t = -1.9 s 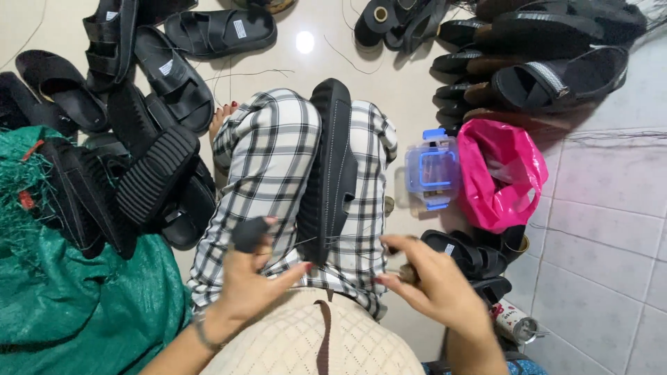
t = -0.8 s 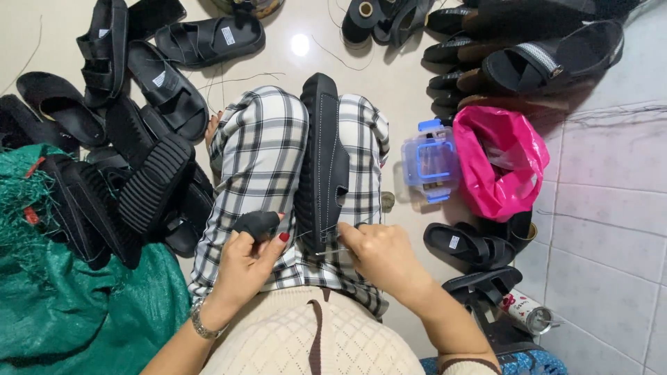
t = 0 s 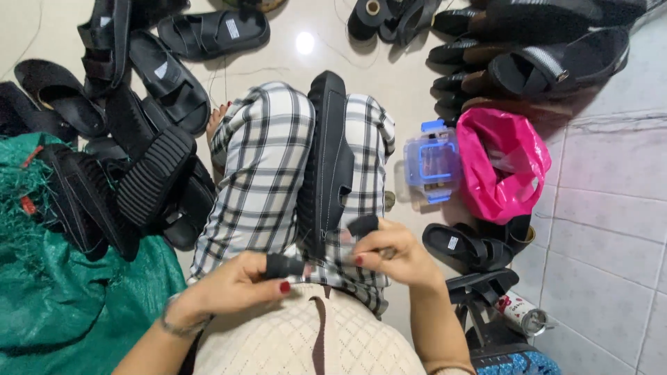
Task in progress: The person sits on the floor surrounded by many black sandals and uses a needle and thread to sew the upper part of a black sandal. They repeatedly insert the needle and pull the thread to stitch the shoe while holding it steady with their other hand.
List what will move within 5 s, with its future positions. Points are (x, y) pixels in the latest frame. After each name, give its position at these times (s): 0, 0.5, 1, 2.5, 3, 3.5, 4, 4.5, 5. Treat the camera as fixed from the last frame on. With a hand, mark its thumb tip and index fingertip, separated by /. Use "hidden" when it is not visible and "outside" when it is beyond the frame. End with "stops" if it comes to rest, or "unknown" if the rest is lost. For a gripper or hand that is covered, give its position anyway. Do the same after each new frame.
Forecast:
sewing awl with hooked needle: (384, 252) (377, 207) (350, 236) hidden (327, 229) (330, 233) (332, 237) (374, 236) (342, 245)
thin sewing thread: (331, 239) (334, 232) hidden hidden (303, 227) (313, 228) (322, 228) (330, 228) (332, 231)
left hand: (286, 292)/(308, 275) (290, 277)/(274, 303) (334, 269)/(294, 209) (312, 252)/(299, 246) (269, 253)/(278, 251) (299, 253)/(305, 242) (317, 258)/(292, 263) (331, 247)/(298, 232) (326, 270)/(302, 246)
right hand: (357, 262)/(356, 258) (356, 205)/(361, 206) (354, 244)/(330, 222) (337, 238)/(318, 223) (337, 236)/(338, 231) (335, 237)/(331, 219) (347, 255)/(326, 227) (346, 245)/(348, 247) (358, 224)/(348, 220)

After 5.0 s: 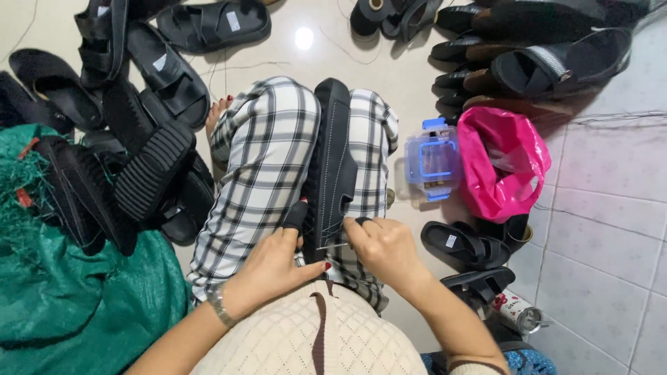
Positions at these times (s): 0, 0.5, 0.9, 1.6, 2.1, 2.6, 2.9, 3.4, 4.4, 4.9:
sewing awl with hooked needle: (342, 245) (396, 227) (380, 229) (369, 231) (344, 233) (344, 232) (340, 232) (332, 230) (330, 234) (362, 235)
thin sewing thread: (331, 231) (329, 229) (328, 239) (322, 230) hidden hidden hidden hidden (354, 218) (327, 232)
left hand: (325, 270)/(301, 246) (222, 210)/(207, 216) (300, 265)/(316, 233) (179, 203)/(151, 201) (331, 260)/(296, 253) (322, 253)/(298, 251) (314, 255)/(299, 251) (302, 265)/(294, 269) (323, 254)/(307, 226) (332, 260)/(303, 243)
right hand: (357, 223)/(347, 219) (395, 240)/(380, 208) (367, 247)/(365, 246) (370, 236)/(350, 212) (349, 237)/(326, 222) (349, 236)/(323, 222) (342, 241)/(320, 224) (337, 233)/(344, 227) (362, 260)/(333, 224) (337, 247)/(338, 241)

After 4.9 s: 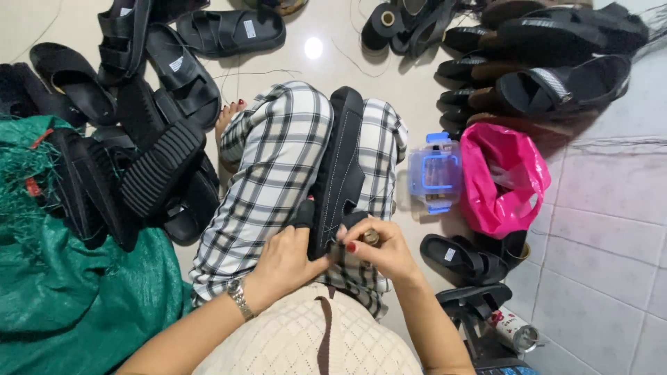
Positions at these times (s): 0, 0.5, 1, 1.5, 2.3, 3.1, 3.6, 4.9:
sewing awl with hooked needle: (370, 237) (376, 271) (374, 254) (375, 240) (448, 195) (352, 232) hidden hidden
thin sewing thread: (333, 231) (350, 233) (345, 231) (339, 230) (333, 226) hidden hidden hidden
left hand: (334, 260)/(307, 241) (325, 260)/(302, 253) (290, 233)/(290, 229) (300, 248)/(272, 254) (201, 243)/(202, 246) (332, 262)/(301, 250) (314, 258)/(302, 247) (303, 236)/(305, 229)
right hand: (344, 247)/(345, 241) (375, 279)/(359, 272) (370, 235)/(367, 228) (361, 240)/(365, 231) (432, 185)/(453, 163) (356, 238)/(334, 218) (343, 237)/(328, 221) (348, 235)/(342, 220)

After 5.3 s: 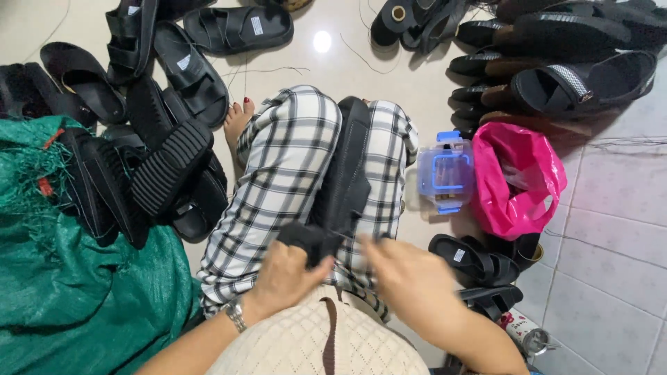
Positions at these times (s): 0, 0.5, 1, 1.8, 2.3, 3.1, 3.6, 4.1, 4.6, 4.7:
black slide sandal with white stitching: (343, 179) (345, 178) (342, 180) (342, 180) (342, 180) (340, 179) (332, 203) (323, 206) (325, 200) (325, 200)
sewing awl with hooked needle: (354, 239) (396, 248) (386, 236) (407, 244) (400, 209) (360, 213) (359, 230) (338, 198) (372, 232) (353, 244)
left hand: (328, 257)/(323, 246) (337, 264)/(319, 201) (286, 230)/(284, 215) (314, 245)/(330, 214) (273, 276)/(246, 294) (333, 250)/(334, 208) (325, 278)/(318, 234) unknown
right hand: (388, 270)/(365, 233) (373, 264)/(371, 264) (393, 226)/(374, 215) (394, 261)/(390, 265) (389, 206)/(392, 202) (350, 205)/(357, 175) (346, 217)/(354, 187) (315, 203)/(337, 153) (361, 241)/(355, 205) (361, 260)/(344, 230)

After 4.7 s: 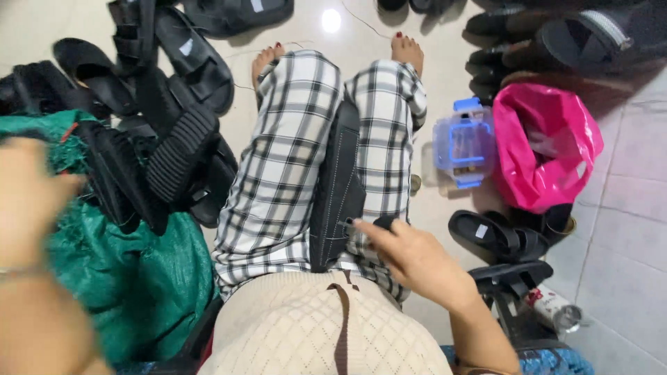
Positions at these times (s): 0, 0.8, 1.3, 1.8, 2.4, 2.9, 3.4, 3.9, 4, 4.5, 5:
black slide sandal with white stitching: (337, 187) (353, 181) (352, 180) (349, 185) (349, 183) (352, 181) (351, 187) stops
sewing awl with hooked needle: (367, 233) (365, 235) (365, 235) (353, 236) hidden hidden (386, 254) (385, 252) (437, 262) (404, 250) (382, 264)
left hand: (107, 184)/(69, 177) (320, 261)/(337, 188) (323, 261)/(337, 188) (327, 263)/(337, 193) (303, 262)/(311, 249) (330, 258)/(305, 254) (318, 259)/(307, 208) (341, 267)/(325, 208) (345, 266)/(326, 213) (353, 269)/(326, 232) (336, 231)/(329, 220)
right hand: (375, 250)/(358, 219) (377, 248)/(354, 226) (378, 245)/(353, 224) (362, 245)/(344, 230) (355, 241)/(360, 238) (355, 240)/(347, 231) (368, 258)/(370, 233) (370, 260)/(374, 260) (419, 272)/(423, 274) (383, 261)/(387, 266) (385, 257)/(372, 240)

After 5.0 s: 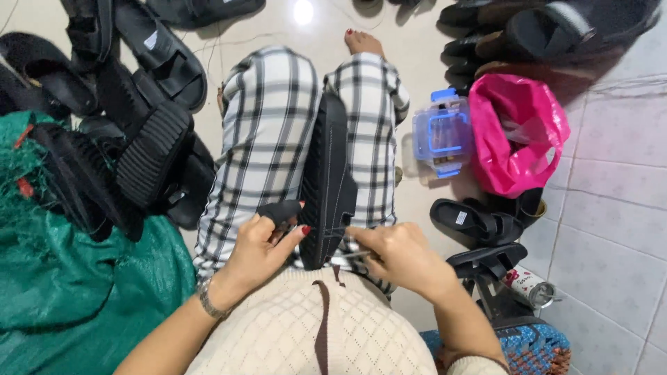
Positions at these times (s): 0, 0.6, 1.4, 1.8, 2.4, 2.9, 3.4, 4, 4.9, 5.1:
sewing awl with hooked needle: (363, 254) (488, 215) (375, 199) (356, 234) (348, 227) (334, 229) (322, 225) (389, 253) (326, 248) (382, 223)
thin sewing thread: (331, 232) (330, 231) (329, 223) (313, 228) (299, 227) (299, 227) (304, 219) (331, 219) (315, 225) (331, 223)
left hand: (312, 228)/(304, 218) (175, 200)/(167, 175) (298, 267)/(266, 283) (205, 200)/(169, 159) (308, 256)/(311, 178) (310, 255)/(314, 178) (281, 256)/(290, 242) (324, 256)/(292, 228) (308, 245)/(297, 223) (292, 225)/(293, 213)
right hand: (365, 248)/(351, 232) (471, 199)/(468, 177) (351, 189)/(353, 198) (363, 232)/(341, 211) (355, 232)/(328, 217) (339, 230)/(323, 219) (341, 234)/(342, 231) (396, 256)/(374, 234) (342, 231)/(341, 225) (358, 212)/(359, 214)

